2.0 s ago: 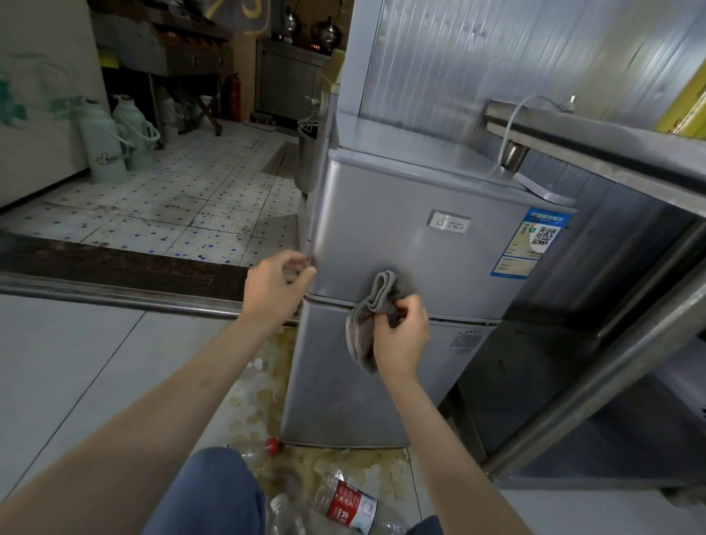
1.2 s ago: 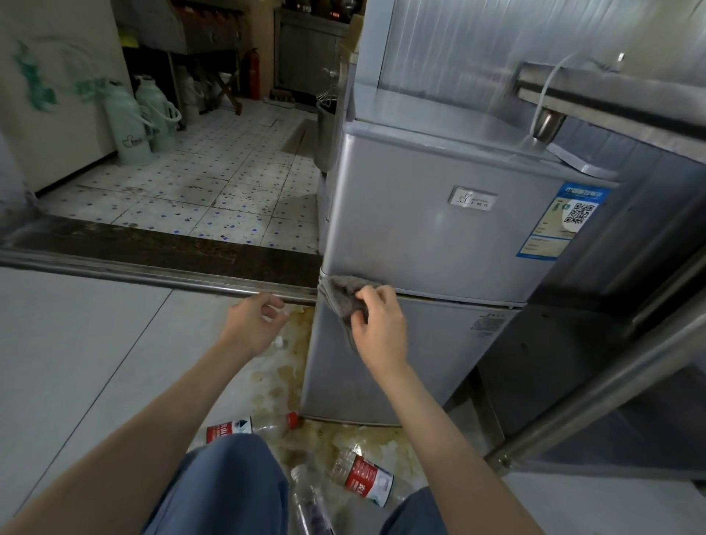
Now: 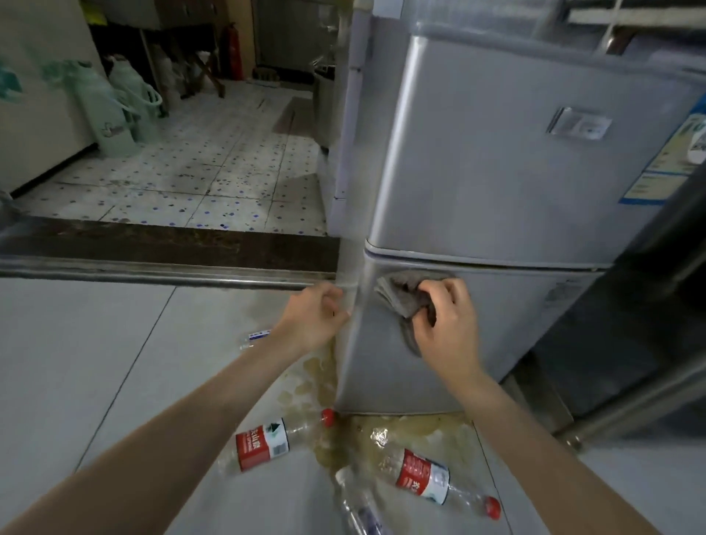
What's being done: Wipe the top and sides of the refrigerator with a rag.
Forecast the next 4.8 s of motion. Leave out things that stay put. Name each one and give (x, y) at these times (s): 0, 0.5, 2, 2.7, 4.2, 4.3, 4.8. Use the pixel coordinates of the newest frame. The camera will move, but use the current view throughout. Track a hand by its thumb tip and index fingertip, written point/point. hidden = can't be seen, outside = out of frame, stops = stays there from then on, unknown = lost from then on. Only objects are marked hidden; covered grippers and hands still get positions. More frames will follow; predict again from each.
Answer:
gray rag: (405, 300) (406, 305) (371, 350) (421, 332) (467, 325) (484, 324) (499, 326)
left hand: (347, 310)/(343, 296) (358, 321)/(355, 322) (334, 299)/(336, 308) (363, 305)/(351, 317) stops
right hand: (424, 308)/(419, 288) (422, 312)/(421, 286) (390, 374)/(375, 351) (439, 338)/(434, 321) (484, 320)/(497, 307) (500, 319)/(515, 307) (519, 322)/(534, 312)

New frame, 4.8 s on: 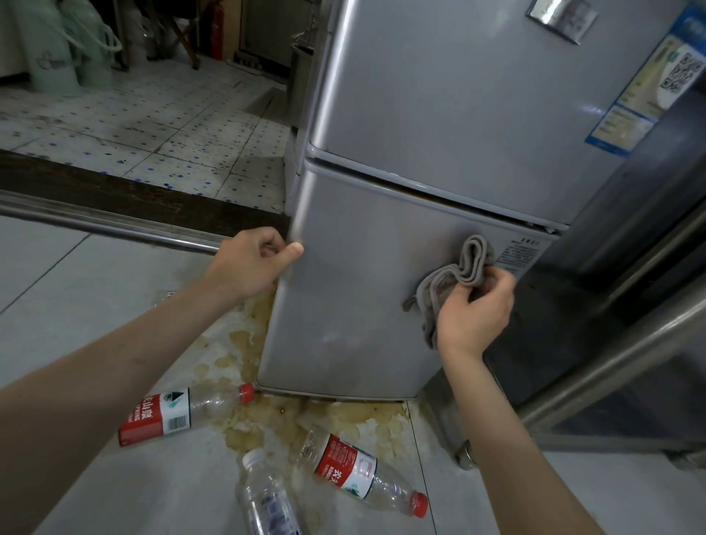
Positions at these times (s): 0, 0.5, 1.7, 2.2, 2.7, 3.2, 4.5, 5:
gray rag: (450, 283) (446, 294) (446, 319) (428, 327) (417, 329) (382, 339) (345, 325) (308, 322)
right hand: (471, 277)/(487, 269) (464, 289)/(485, 278) (465, 314)/(483, 311) (445, 326)/(458, 323) (438, 314)/(450, 315) (400, 325)/(410, 320) (350, 327)/(349, 316) (317, 340)/(312, 321)

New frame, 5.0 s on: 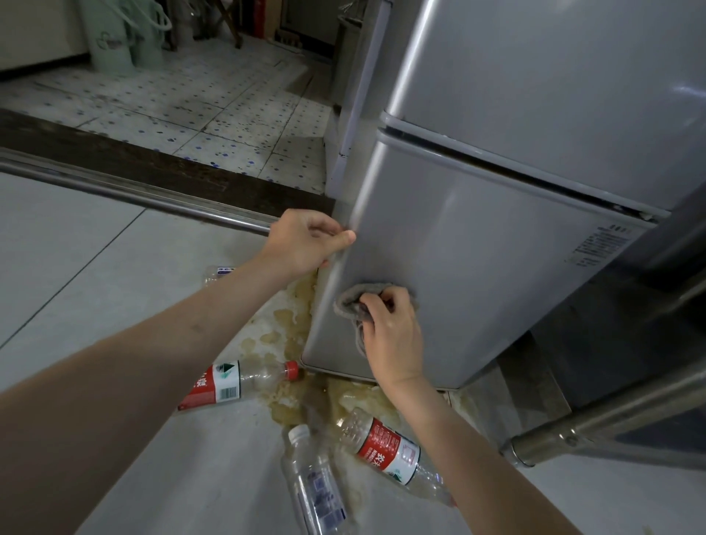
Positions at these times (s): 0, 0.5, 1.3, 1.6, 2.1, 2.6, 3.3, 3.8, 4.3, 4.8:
gray rag: (359, 306) (348, 303) (377, 338) (373, 344) (360, 350) (363, 358) (398, 355) (408, 373) (391, 368) (327, 360)
left hand: (356, 232)/(346, 234) (354, 232)/(344, 234) (352, 263)/(335, 260) stops
right hand: (367, 324)/(364, 305) (353, 305)/(357, 288) (385, 339)/(391, 327) (390, 331)/(401, 328) (378, 343)/(390, 343) (382, 356)/(393, 350) (428, 341)/(440, 341) (427, 355)/(438, 356) (404, 362)/(415, 358) (348, 355)/(359, 351)

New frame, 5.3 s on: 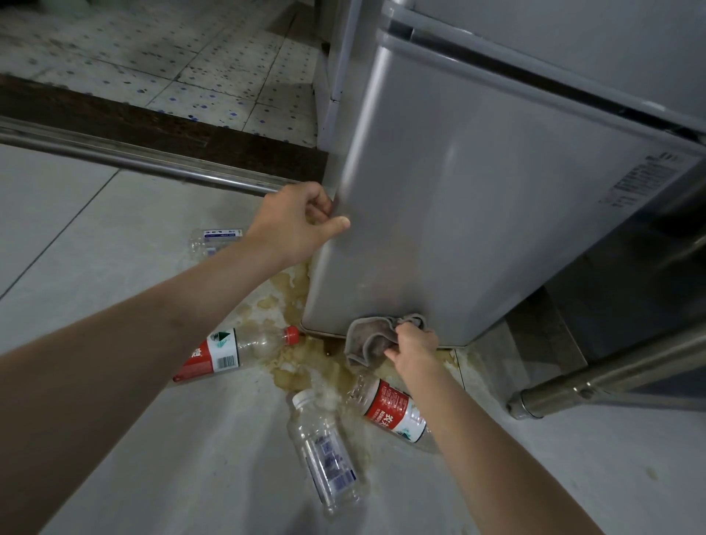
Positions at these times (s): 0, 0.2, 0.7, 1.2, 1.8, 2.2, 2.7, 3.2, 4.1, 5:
gray rag: (377, 336) (388, 339) (426, 340) (464, 315) (433, 337) (434, 341) (458, 333) (469, 315) (441, 338) (464, 315)
left hand: (348, 217)/(330, 215) (348, 217)/(330, 216) (349, 217)/(331, 216) (349, 217)/(330, 216) (346, 217)/(331, 212) (347, 218)/(333, 212) (347, 217)/(331, 212) (347, 218)/(330, 213) (345, 217)/(330, 213) (311, 185)/(308, 175)
right hand: (396, 332)/(410, 325) (408, 333)/(417, 326) (448, 327)/(454, 324) (490, 299)/(503, 293) (456, 326)/(468, 322) (461, 333)/(471, 327) (478, 330)/(486, 319) (489, 301)/(504, 293) (453, 315)/(462, 306) (467, 287)/(474, 263)

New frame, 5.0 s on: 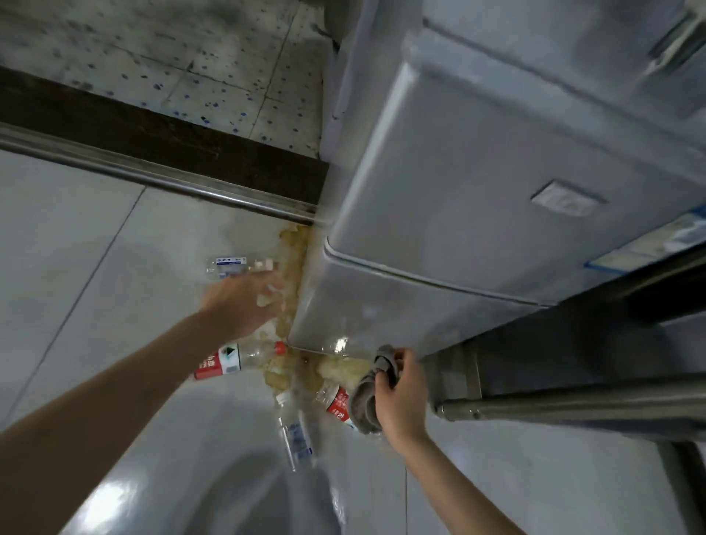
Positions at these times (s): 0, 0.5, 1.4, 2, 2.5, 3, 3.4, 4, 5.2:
gray rag: (371, 392) (353, 432) hidden outside outside outside outside (323, 88) outside
left hand: (284, 302)/(284, 288) (154, 163)/(166, 151) unknown
right hand: (380, 369)/(383, 360) (387, 367)/(399, 336) unknown

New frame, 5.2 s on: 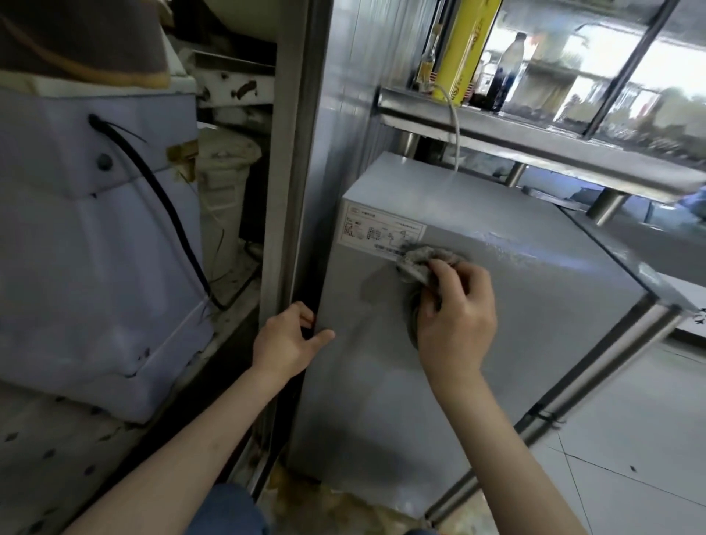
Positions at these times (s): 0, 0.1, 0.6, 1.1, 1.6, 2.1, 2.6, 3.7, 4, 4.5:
gray rag: (425, 276) (415, 284) (431, 324) (408, 315) (376, 266) (366, 340) (364, 258) (453, 297) (456, 310) (487, 321)
left hand: (334, 328)/(314, 320) (333, 327)/(313, 318) (331, 328)/(314, 322) (334, 329)/(316, 318) (293, 333)/(289, 322) (283, 331)/(280, 316) (305, 323)/(295, 307) (346, 301)/(326, 276) stops
right hand: (440, 283)/(436, 260) (426, 282)/(424, 267) (425, 327)/(418, 311) (401, 315)/(388, 302) (383, 273)/(373, 256) (355, 345)/(348, 338) (374, 262)/(357, 246) (466, 299)/(448, 279) (472, 317)/(453, 293) (492, 327)/(491, 297)

